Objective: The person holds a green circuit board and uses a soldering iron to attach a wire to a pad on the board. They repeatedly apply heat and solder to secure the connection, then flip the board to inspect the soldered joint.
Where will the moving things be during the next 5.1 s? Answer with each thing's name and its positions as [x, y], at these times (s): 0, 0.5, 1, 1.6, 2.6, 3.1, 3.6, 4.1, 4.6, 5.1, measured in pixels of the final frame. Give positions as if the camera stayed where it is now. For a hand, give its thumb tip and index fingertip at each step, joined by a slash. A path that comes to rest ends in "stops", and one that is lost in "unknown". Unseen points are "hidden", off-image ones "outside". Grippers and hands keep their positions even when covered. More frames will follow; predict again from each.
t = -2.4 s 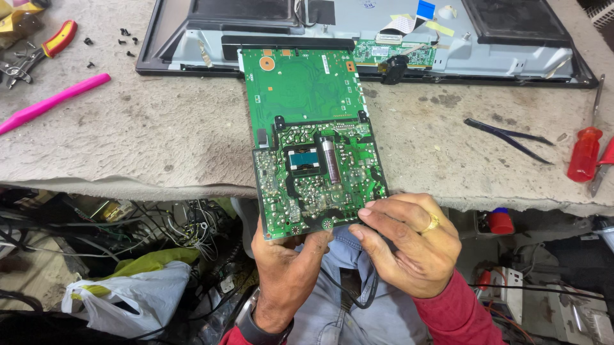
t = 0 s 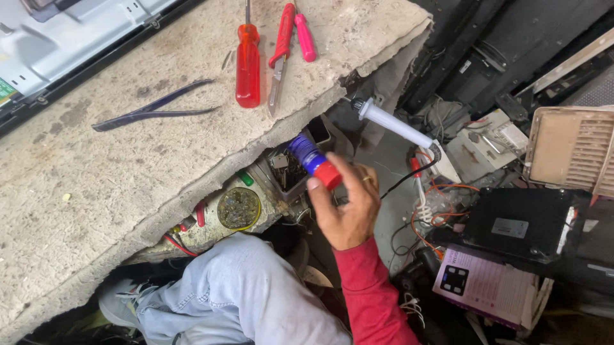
small white spool of copper braid: hidden hidden hidden [349, 171] [272, 278] [246, 251] hidden hidden hidden hidden
right hand: [313, 180]/[331, 154] [316, 87]/[313, 93] [350, 78]/[347, 72] [386, 176]/[390, 167] [303, 261]/[304, 240] [270, 233]/[285, 198] [280, 211]/[296, 199] [272, 211]/[285, 204] [282, 206]/[293, 201] [268, 214]/[287, 191]

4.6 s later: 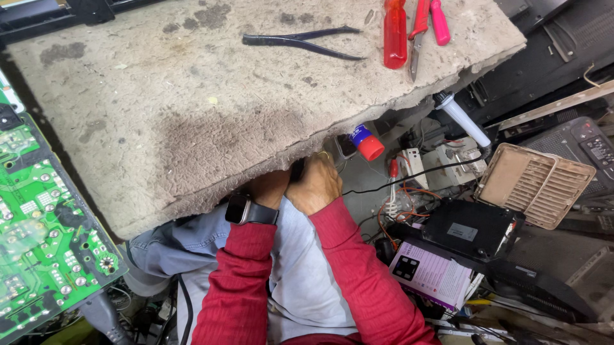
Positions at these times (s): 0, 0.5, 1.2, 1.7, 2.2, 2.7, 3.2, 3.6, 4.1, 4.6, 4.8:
green circuit board: [43, 206] [43, 206] [43, 206] [43, 206] [43, 206] [43, 206] [1, 157] [62, 162] [51, 167] [56, 175] outside
light blue soldering iron: [453, 109] [453, 109] [453, 109] [453, 109] [453, 109] [419, 116] [364, 126] [218, 156] outside outside outside
flat TV panel: [62, 13] [62, 13] [62, 13] [62, 13] [62, 13] [62, 13] [62, 13] [62, 13] [62, 13] outside outside
black power cord: [115, 331] [115, 331] [115, 331] [115, 331] [115, 331] [115, 331] [115, 331] [115, 331] [115, 331] [115, 331] outside
left hand: [301, 142]/[290, 121] [274, 147]/[264, 138] [283, 170]/[283, 167] [297, 185]/[294, 182] [348, 252]/[342, 246] outside [2, 340]/outside [56, 300]/[60, 309] outside outside outside
right hand: [296, 173]/[306, 170] [282, 177]/[303, 160] [314, 167]/[313, 161] [315, 177]/[314, 177] [502, 122]/[470, 119] [471, 114]/[465, 103] [332, 184]/[386, 141] [182, 230]/[215, 184] [190, 71]/outside [123, 42]/outside [121, 39]/outside

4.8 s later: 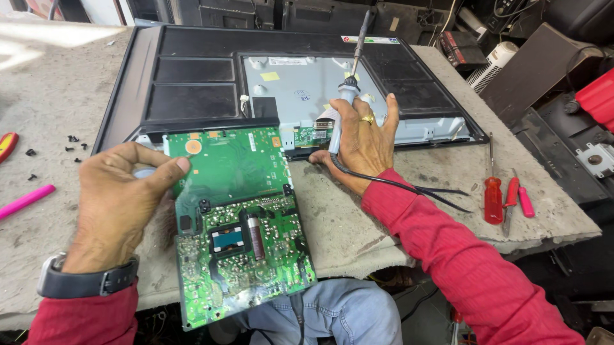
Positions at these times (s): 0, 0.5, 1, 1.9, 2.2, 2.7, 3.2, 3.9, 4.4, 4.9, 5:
green circuit board: [236, 216] [200, 213] [141, 223] [194, 211] [261, 166] [287, 167] [280, 175] [289, 169] stops
light blue soldering iron: [347, 93] [318, 120] [254, 121] [348, 146] [383, 197] [391, 169] [405, 180] [457, 210] [441, 189] [429, 190] [424, 194]
small white spool of copper braid: [146, 173] [115, 200] [111, 200] [104, 200] [119, 190] [145, 173] [169, 158] [264, 269] [251, 310] [279, 315] [282, 306]
flat TV panel: [288, 91] [295, 92] [300, 90] [330, 94] stops
black power cord: [301, 328] [278, 330] [275, 335] [271, 344] outside [318, 323] [361, 295] stops
left hand: [184, 164]/[175, 166] [121, 157]/[106, 161] [50, 184]/[59, 186] [100, 151]/[88, 155] [179, 102]/[169, 110] [231, 132]/[223, 140] [208, 141]/[195, 151] [265, 246]/[265, 245] [266, 283]/[263, 275] [299, 285]/[287, 286] [300, 284]/[288, 285]
right hand: [310, 158]/[338, 99] [302, 168]/[309, 132] [267, 157]/[250, 135] [316, 209]/[342, 162] [347, 270]/[390, 201] [343, 227]/[385, 176] [348, 235]/[397, 188] [406, 244]/[452, 233] [394, 222]/[433, 208] [376, 226]/[412, 204] [372, 228]/[410, 206]

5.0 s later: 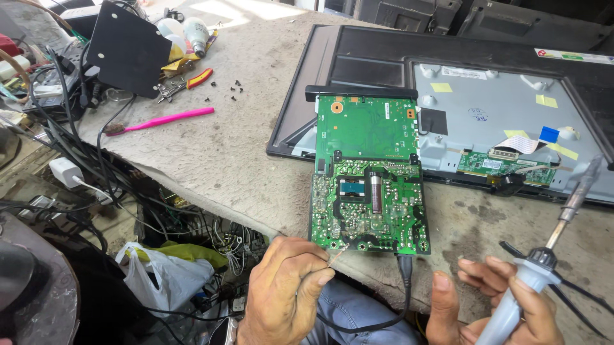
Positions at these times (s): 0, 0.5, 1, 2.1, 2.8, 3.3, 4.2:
light blue soldering iron: [535, 273] [509, 265] [551, 275] outside outside outside outside
small white spool of copper braid: [307, 278] [310, 259] [301, 263] hidden hidden hidden hidden
left hand: [333, 271]/[322, 264] [336, 249]/[326, 244] [324, 246]/[318, 239] [349, 261]/[346, 250] [343, 265]/[350, 250] [348, 265]/[350, 253] [351, 264]/[350, 257]
right hand: [444, 275]/[506, 277] [425, 276]/[494, 269] [465, 267]/[520, 258] outside outside outside outside

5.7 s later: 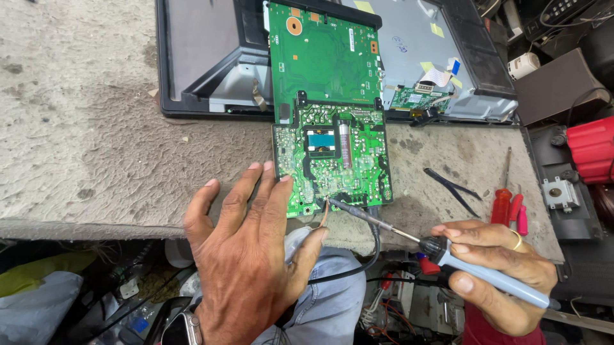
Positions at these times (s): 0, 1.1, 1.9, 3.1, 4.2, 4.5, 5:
light blue soldering iron: [441, 252] [421, 255] [416, 241] [421, 242] [418, 234] stops
small white spool of copper braid: hidden [215, 199] [246, 179] [255, 179] [253, 178] [254, 177] [248, 207]
left hand: [317, 231]/[280, 178] [253, 184]/[235, 175] [277, 173]/[259, 168] [280, 176]/[265, 170] [280, 174]/[265, 168] [280, 174]/[265, 168] [273, 176]/[260, 170]
right hand: [462, 274]/[458, 247] [452, 272]/[453, 244] [439, 248]/[436, 247] [444, 249]/[441, 250] [438, 240]/[437, 235] [439, 239]/[436, 233] [440, 236]/[436, 230]

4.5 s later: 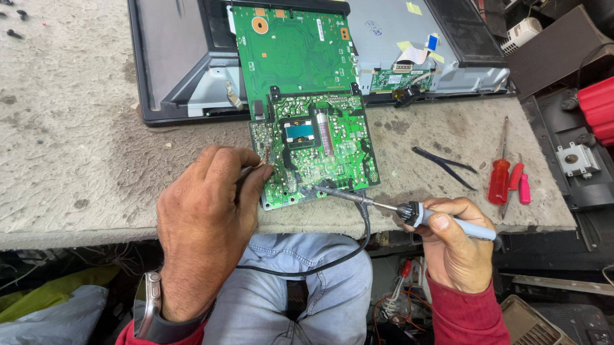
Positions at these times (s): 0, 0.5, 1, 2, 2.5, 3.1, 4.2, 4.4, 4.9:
light blue soldering iron: [416, 214] [417, 211] [414, 211] [396, 269] [398, 267] [399, 267] [419, 250] [400, 265] [407, 271]
small white spool of copper braid: [244, 174] [239, 204] [235, 237] hidden hidden hidden hidden hidden hidden
left hand: [268, 169]/[252, 165] [261, 171]/[247, 167] [266, 208]/[248, 201] [274, 209]/[264, 209] stops
right hand: [440, 217]/[437, 211] [441, 213]/[436, 208] [437, 214]/[433, 209] [413, 286]/[419, 280] [416, 283]/[421, 279] [417, 282]/[421, 279] [424, 272]/[448, 260] [403, 288]/[418, 262] [416, 287]/[441, 280]

